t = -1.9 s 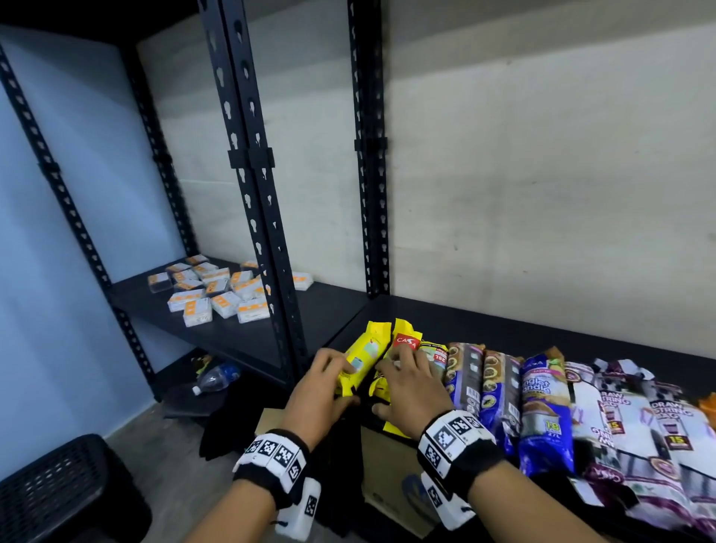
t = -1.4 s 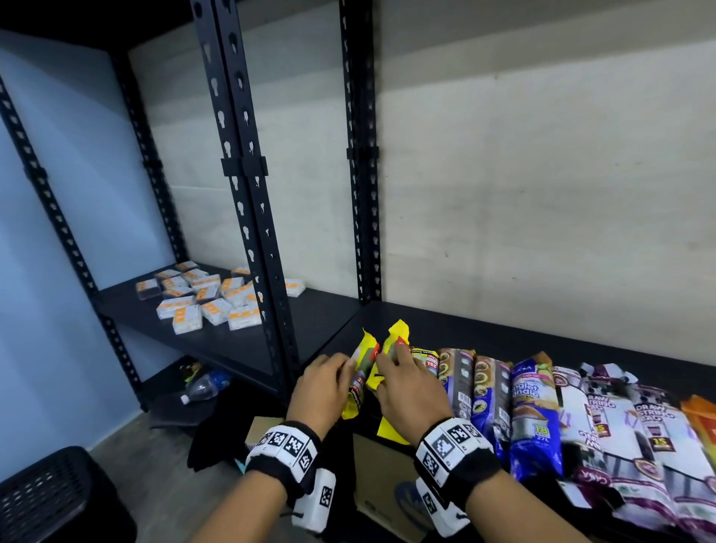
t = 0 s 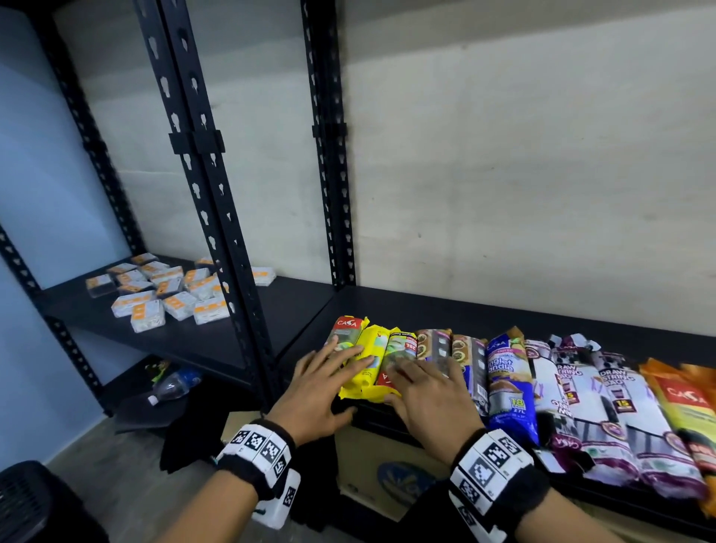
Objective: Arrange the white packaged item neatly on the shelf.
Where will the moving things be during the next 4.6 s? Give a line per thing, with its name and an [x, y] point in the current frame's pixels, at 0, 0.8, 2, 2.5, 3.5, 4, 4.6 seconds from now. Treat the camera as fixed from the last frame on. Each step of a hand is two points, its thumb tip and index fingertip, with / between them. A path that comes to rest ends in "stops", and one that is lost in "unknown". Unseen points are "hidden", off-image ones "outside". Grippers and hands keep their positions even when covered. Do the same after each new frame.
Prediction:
yellow CASA pack: [394, 363] [401, 352] [403, 351] [395, 356] [391, 353] [395, 357] [398, 355]
left hand: [355, 413]/[371, 356] [370, 388]/[375, 355] [362, 382]/[360, 365] [359, 393]/[372, 349] [345, 389]/[346, 335] [349, 358]/[359, 337] [343, 398]/[352, 356]
right hand: [387, 410]/[394, 375] [412, 305]/[419, 310] [408, 308]/[415, 305] [378, 381]/[383, 324] [350, 403]/[365, 337] [354, 400]/[371, 342] [352, 408]/[372, 360]

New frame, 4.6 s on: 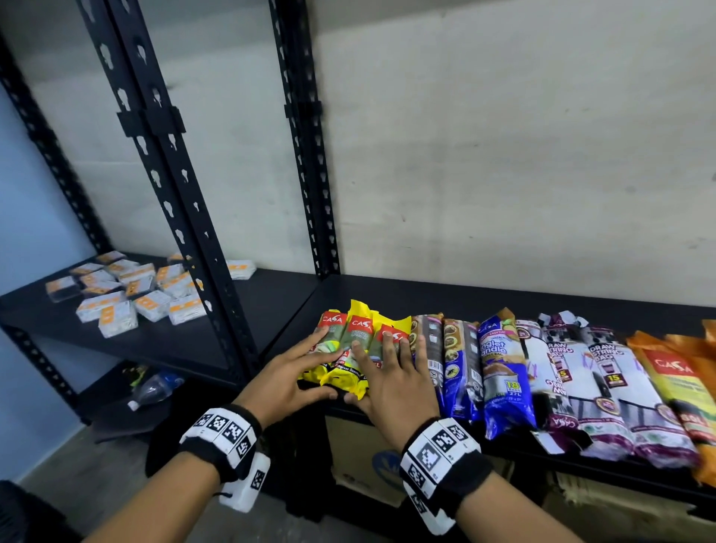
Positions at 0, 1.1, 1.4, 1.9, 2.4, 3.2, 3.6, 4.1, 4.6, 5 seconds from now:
blue pack: [428, 356] [428, 356] [428, 356] [428, 356] [456, 367] [455, 367] [450, 366] [434, 366] [438, 362] [433, 357]
blue pack: [505, 374] [505, 374] [505, 374] [505, 374] [505, 374] [505, 374] [505, 374] [505, 374] [516, 378] [527, 374]
left hand: [334, 394]/[341, 349] [330, 397]/[336, 338] [331, 398]/[343, 351] [438, 439]/[438, 367] [440, 423]/[430, 381] [438, 376]/[441, 358] [440, 435]/[448, 364] [410, 418]/[437, 370] [469, 430]/[477, 367] [447, 408]/[482, 368]
right hand: [344, 403]/[361, 351] [344, 390]/[357, 336] [341, 400]/[359, 338] [450, 432]/[443, 344] [457, 414]/[472, 370] [464, 440]/[461, 367] [462, 417]/[470, 378] [455, 438]/[456, 380] [504, 433]/[492, 357] [517, 414]/[529, 380]

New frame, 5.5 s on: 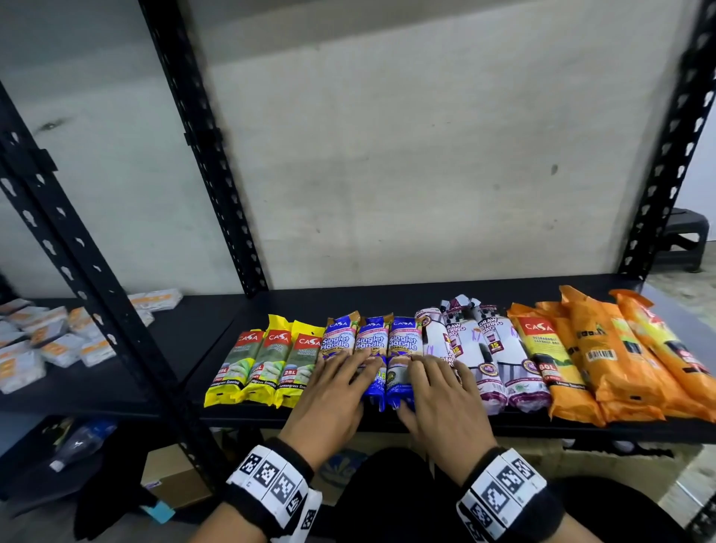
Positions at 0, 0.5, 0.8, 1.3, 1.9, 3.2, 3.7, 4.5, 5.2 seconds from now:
white and purple pack: [436, 344] [436, 344] [436, 344] [442, 349] [448, 358] [443, 359] [448, 349] [441, 356] [447, 357]
white and purple pack: [472, 356] [472, 356] [472, 356] [471, 350] [476, 355] [485, 362] [481, 344] [474, 357] [483, 357]
white and purple pack: [512, 358] [512, 358] [512, 358] [504, 343] stops
left hand: [360, 393]/[377, 350] [373, 404]/[378, 354] [417, 419]/[410, 355] [458, 405]/[455, 353] [435, 400]/[475, 374] [456, 315]/[434, 300] [460, 406]/[466, 347] [439, 428]/[448, 379] [501, 422]/[495, 363]
right hand: [399, 408]/[409, 374] [397, 422]/[402, 366] [437, 417]/[438, 345] [481, 435]/[467, 381] [492, 418]/[484, 379] [485, 423]/[476, 373] [487, 396]/[488, 361] [486, 425]/[477, 370] [506, 431]/[499, 356]

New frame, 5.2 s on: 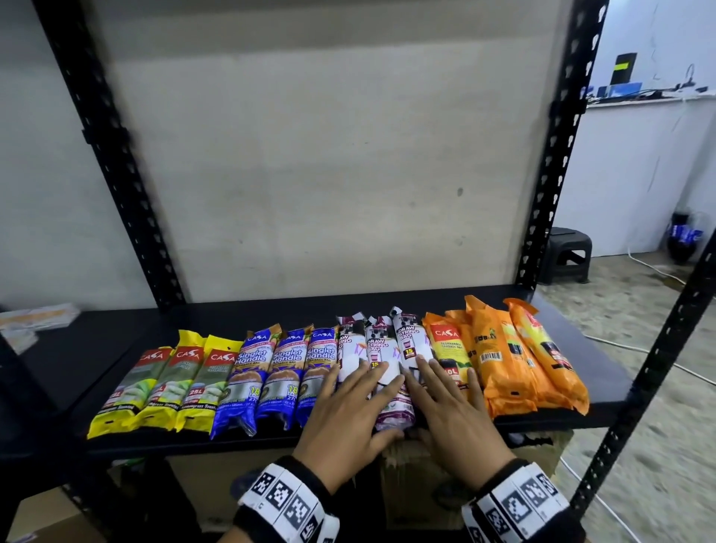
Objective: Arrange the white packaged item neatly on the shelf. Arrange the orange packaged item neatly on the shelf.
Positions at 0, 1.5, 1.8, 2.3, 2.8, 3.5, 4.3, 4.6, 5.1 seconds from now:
orange CASA pack: [498, 353] [495, 343] [491, 338] [485, 335] [416, 324] [392, 355] stops
orange CASA pack: [547, 353] [547, 353] [547, 353] [547, 353] [547, 353] [547, 353] [551, 334] [568, 345] [574, 348]
left hand: [403, 426]/[400, 370] [470, 425]/[462, 369] [493, 421]/[482, 366] [477, 418]/[478, 373] [445, 412]/[442, 392] [384, 397]/[377, 374] [484, 418]/[493, 383] [488, 418]/[490, 381] [484, 431]/[482, 393]
right hand: [411, 434]/[405, 363] [490, 371]/[508, 337] [473, 352]/[506, 333] [485, 354]/[500, 332] [423, 341]/[423, 314] [419, 352]/[421, 333] [551, 359]/[558, 344] [585, 359]/[579, 343] [566, 366]/[572, 355]

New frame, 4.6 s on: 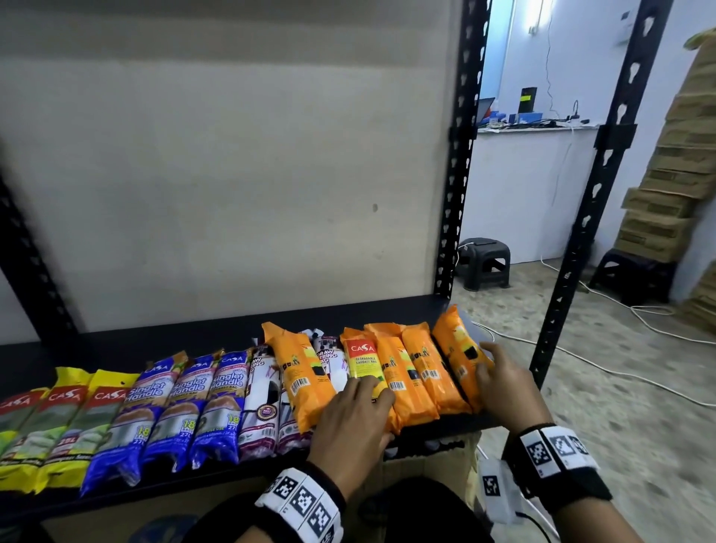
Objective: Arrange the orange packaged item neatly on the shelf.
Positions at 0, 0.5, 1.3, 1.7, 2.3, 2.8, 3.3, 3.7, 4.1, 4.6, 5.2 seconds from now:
orange CASA pack: [366, 369] [366, 369] [366, 362] [368, 365] [368, 365] [367, 364] [368, 365] [370, 363] [373, 366] [373, 372] [380, 363]
orange CASA pack: [402, 375] [402, 375] [402, 375] [399, 360] [398, 352] [398, 363] [403, 371] stops
orange CASA pack: [432, 368] [432, 368] [426, 358] [437, 360] [433, 359] [434, 361] [434, 362] [431, 353] stops
orange CASA pack: [462, 353] [463, 355] [481, 357] stops
left hand: [393, 431]/[395, 394] [390, 444]/[388, 405] [400, 419]/[397, 380] [428, 446]/[414, 399] [434, 393]/[427, 382] [409, 407]/[416, 362] [422, 426]/[414, 386] [394, 400]/[392, 366] [395, 402]/[379, 365] [404, 434]/[398, 368] [414, 423]/[415, 373]
right hand: [480, 363]/[477, 348] [464, 371]/[472, 360] [420, 383]/[427, 363] [453, 376]/[427, 350] [453, 364]/[436, 352] [436, 420]/[436, 359] [434, 420]/[432, 360] [403, 379]/[406, 345] [397, 387]/[400, 353] [407, 384]/[403, 354] [424, 371]/[416, 354]

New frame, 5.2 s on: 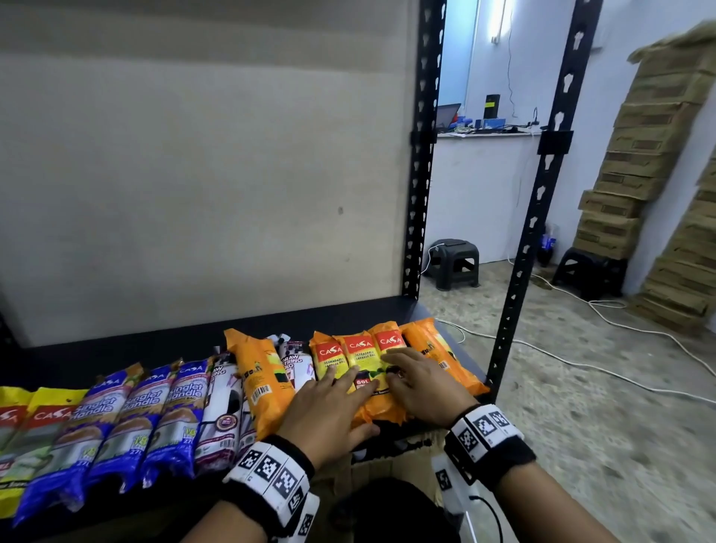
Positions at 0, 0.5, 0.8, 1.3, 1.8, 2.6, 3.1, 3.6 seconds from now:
orange CASA pack: [333, 367] [316, 384] stops
orange CASA pack: [395, 353] [403, 371] [403, 371] [403, 371] hidden hidden hidden hidden
orange CASA pack: [261, 378] [255, 367] [256, 371] [293, 341] [354, 336] [354, 355] [349, 356] [346, 354]
orange CASA pack: [441, 356] [424, 347] [419, 350] [425, 344] [396, 353] [389, 353] [383, 351] [381, 351]
left hand: [378, 424]/[379, 374] [292, 363]/[264, 357] [291, 373]/[259, 361] [308, 367]/[291, 345] [347, 358]/[355, 303] [381, 399]/[370, 347] [370, 365]/[368, 341] [378, 380]/[373, 352]
right hand: [387, 372]/[381, 355] [428, 356]/[440, 339] [433, 359]/[436, 352] [437, 330]/[436, 323] [402, 345]/[399, 336] [389, 353]/[396, 334] [377, 349]/[379, 348] [378, 363]/[382, 335]

